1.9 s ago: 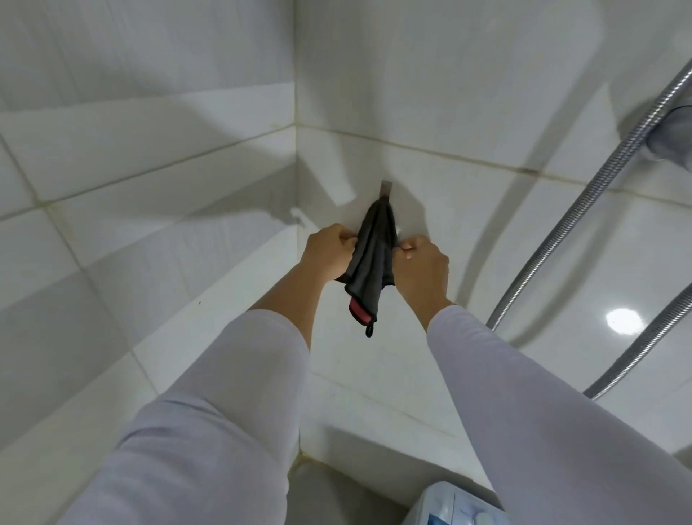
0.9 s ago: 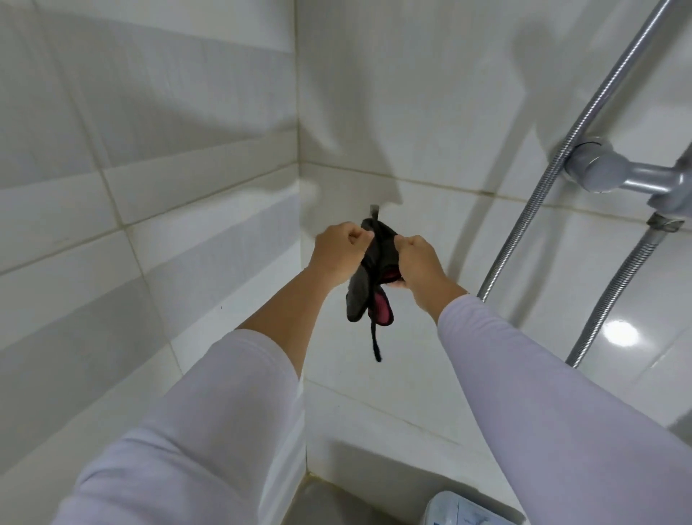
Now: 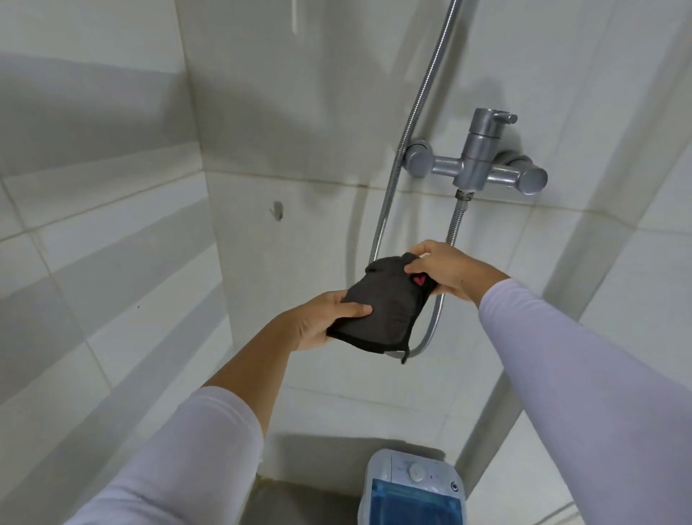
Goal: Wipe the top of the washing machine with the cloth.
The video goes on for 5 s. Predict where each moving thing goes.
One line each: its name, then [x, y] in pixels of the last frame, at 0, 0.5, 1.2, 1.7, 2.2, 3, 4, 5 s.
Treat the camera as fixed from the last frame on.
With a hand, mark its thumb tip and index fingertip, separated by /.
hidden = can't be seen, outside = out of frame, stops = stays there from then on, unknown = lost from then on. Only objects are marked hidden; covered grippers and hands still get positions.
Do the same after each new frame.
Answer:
dark grey cloth: [385, 303] [435, 350] [487, 421] [457, 471] [460, 519] [472, 495] [448, 481] [459, 485]
left hand: [373, 310]/[382, 302] [434, 336]/[439, 325] [470, 409]/[468, 407] [443, 461]/[441, 458] [438, 502]/[441, 500] [404, 488]/[408, 473] [400, 473]/[404, 453] [399, 475]/[403, 455]
right hand: [405, 271]/[400, 261] [429, 347]/[423, 333] [485, 416]/[479, 407] [457, 470]/[453, 456] [460, 521]/[457, 500] [480, 500]/[481, 484] [455, 487]/[440, 470] [465, 490]/[454, 474]

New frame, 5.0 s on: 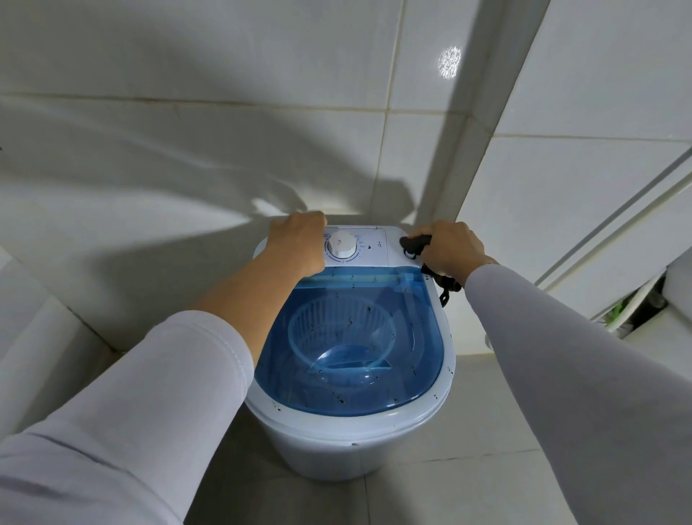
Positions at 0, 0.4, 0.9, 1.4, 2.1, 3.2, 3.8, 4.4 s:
dark grey cloth: [417, 248] [434, 276] [445, 311] [465, 364] [467, 369] [374, 466] [309, 444] [423, 374]
left hand: [313, 257]/[318, 228] [315, 257]/[320, 226] [315, 305]/[310, 247] [312, 318]/[307, 262] [317, 324]/[311, 266] [320, 391]/[299, 301] [318, 384]/[294, 296] [290, 364]/[219, 311]
right hand: [429, 246]/[408, 236] [449, 275]/[416, 263] [434, 302]/[427, 301] [433, 337]/[441, 341] [464, 352]/[450, 345] [362, 434]/[368, 420] [299, 437]/[307, 406] [394, 361]/[362, 337]

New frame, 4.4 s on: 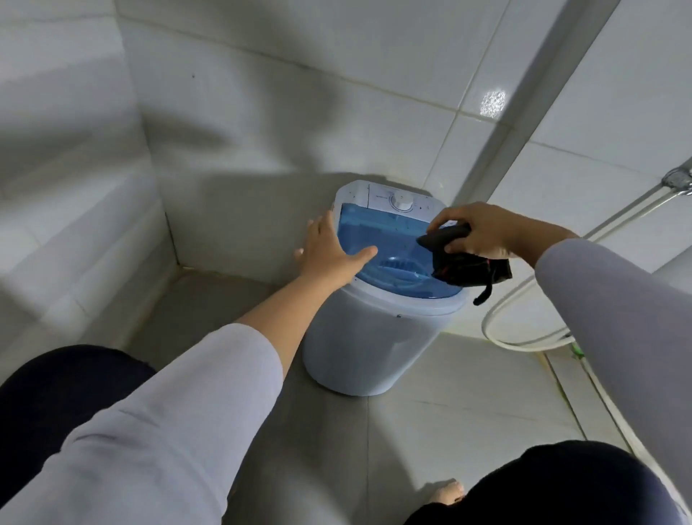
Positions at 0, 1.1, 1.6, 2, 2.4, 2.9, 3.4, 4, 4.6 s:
dark grey cloth: [463, 260] [357, 259] [332, 250] [330, 227] [352, 190] [335, 212] [338, 199] [352, 182] [360, 199]
left hand: [376, 245]/[330, 209] [404, 282]/[330, 261] [397, 286]/[318, 263] [397, 285]/[317, 263] [376, 270]/[307, 257] [344, 228]/[294, 210] [344, 234]/[299, 206] stops
right hand: [447, 248]/[426, 236] [386, 275]/[363, 289] [356, 254]/[334, 270] [349, 223]/[327, 237] [364, 182]/[335, 182] [353, 214]/[331, 229] [355, 200]/[325, 207] [364, 180]/[349, 182] [366, 188]/[344, 197]

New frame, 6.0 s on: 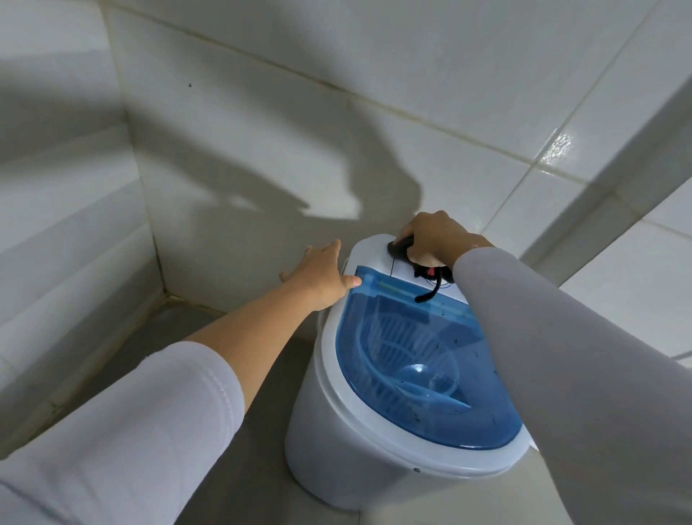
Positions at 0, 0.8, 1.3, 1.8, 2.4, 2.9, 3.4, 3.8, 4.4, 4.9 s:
dark grey cloth: [413, 258] [409, 268] [436, 243] [451, 256] [472, 291] [462, 299] [492, 269] [454, 271] [472, 281] [428, 247]
left hand: [359, 276]/[335, 236] [358, 276]/[332, 237] [383, 256]/[375, 220] [381, 261]/[373, 227] [379, 260]/[370, 227] [379, 260]/[370, 227] [379, 260]/[371, 227] [379, 259]/[370, 226] [378, 259]/[370, 228] [362, 291]/[336, 251]
right hand: [409, 245]/[398, 250] [413, 258]/[403, 264] [449, 234]/[414, 239] [468, 250]/[428, 248] [478, 286]/[472, 285] [477, 295]/[453, 302] [506, 255]/[461, 249] [444, 267]/[428, 257] [476, 278]/[447, 277] [440, 243]/[413, 230]

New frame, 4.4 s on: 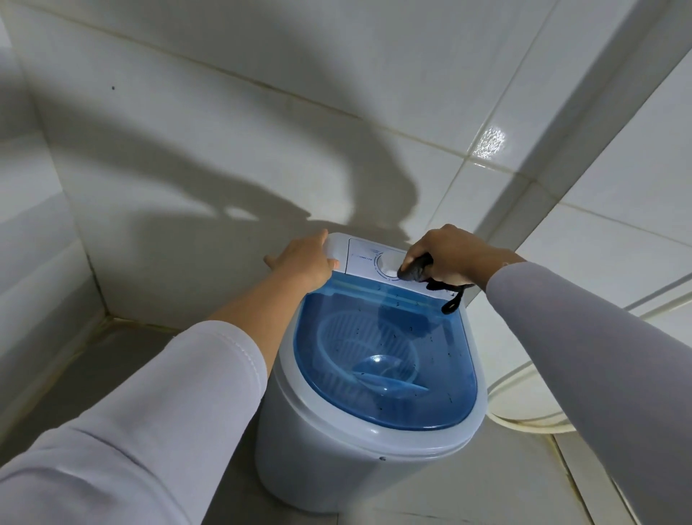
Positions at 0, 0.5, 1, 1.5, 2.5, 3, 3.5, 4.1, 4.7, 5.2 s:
dark grey cloth: [422, 271] [378, 241] [317, 268] [317, 266] [413, 294] [471, 333] [318, 284] [337, 288] [386, 299] [453, 325]
left hand: [332, 258]/[322, 228] [318, 290]/[289, 254] [308, 317]/[281, 278] [307, 318]/[281, 277] [304, 316]/[279, 277] [305, 317]/[282, 279] [311, 329]/[284, 285] stops
right hand: [426, 267]/[399, 269] [388, 237]/[362, 226] [334, 281]/[303, 265] [328, 280]/[310, 265] [430, 308]/[410, 300] [478, 330]/[463, 314] [334, 284]/[310, 271] [352, 296]/[343, 280] [398, 309]/[391, 296] [458, 332]/[454, 328]

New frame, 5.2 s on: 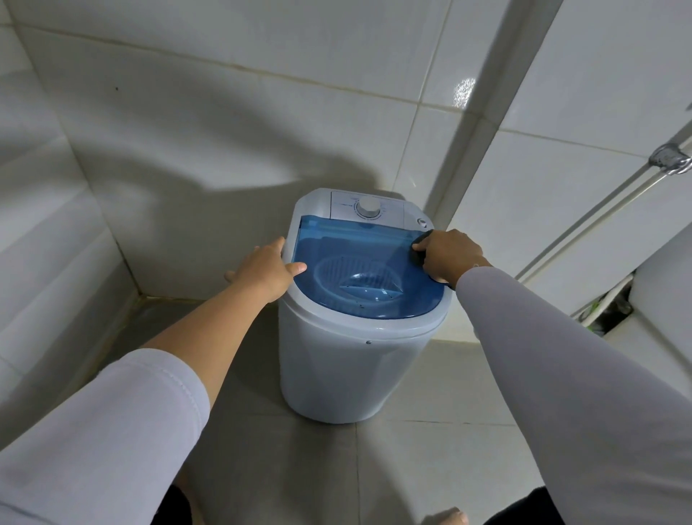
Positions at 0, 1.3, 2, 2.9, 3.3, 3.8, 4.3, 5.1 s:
dark grey cloth: [422, 247] [309, 246] [401, 262] [378, 250] [303, 261] [356, 267] [431, 284] [314, 286]
left hand: [302, 261]/[279, 236] [303, 274]/[282, 242] [302, 275]/[283, 242] [301, 276]/[281, 250] [303, 284]/[275, 253] [301, 283]/[280, 252] [300, 284]/[280, 254] [289, 277]/[280, 257]
right hand: [425, 250]/[425, 250] [321, 251]/[313, 237] [405, 266]/[403, 254] [390, 244]/[369, 236] [310, 268]/[305, 253] [365, 267]/[358, 253] [441, 291]/[432, 283] [322, 272]/[315, 260]

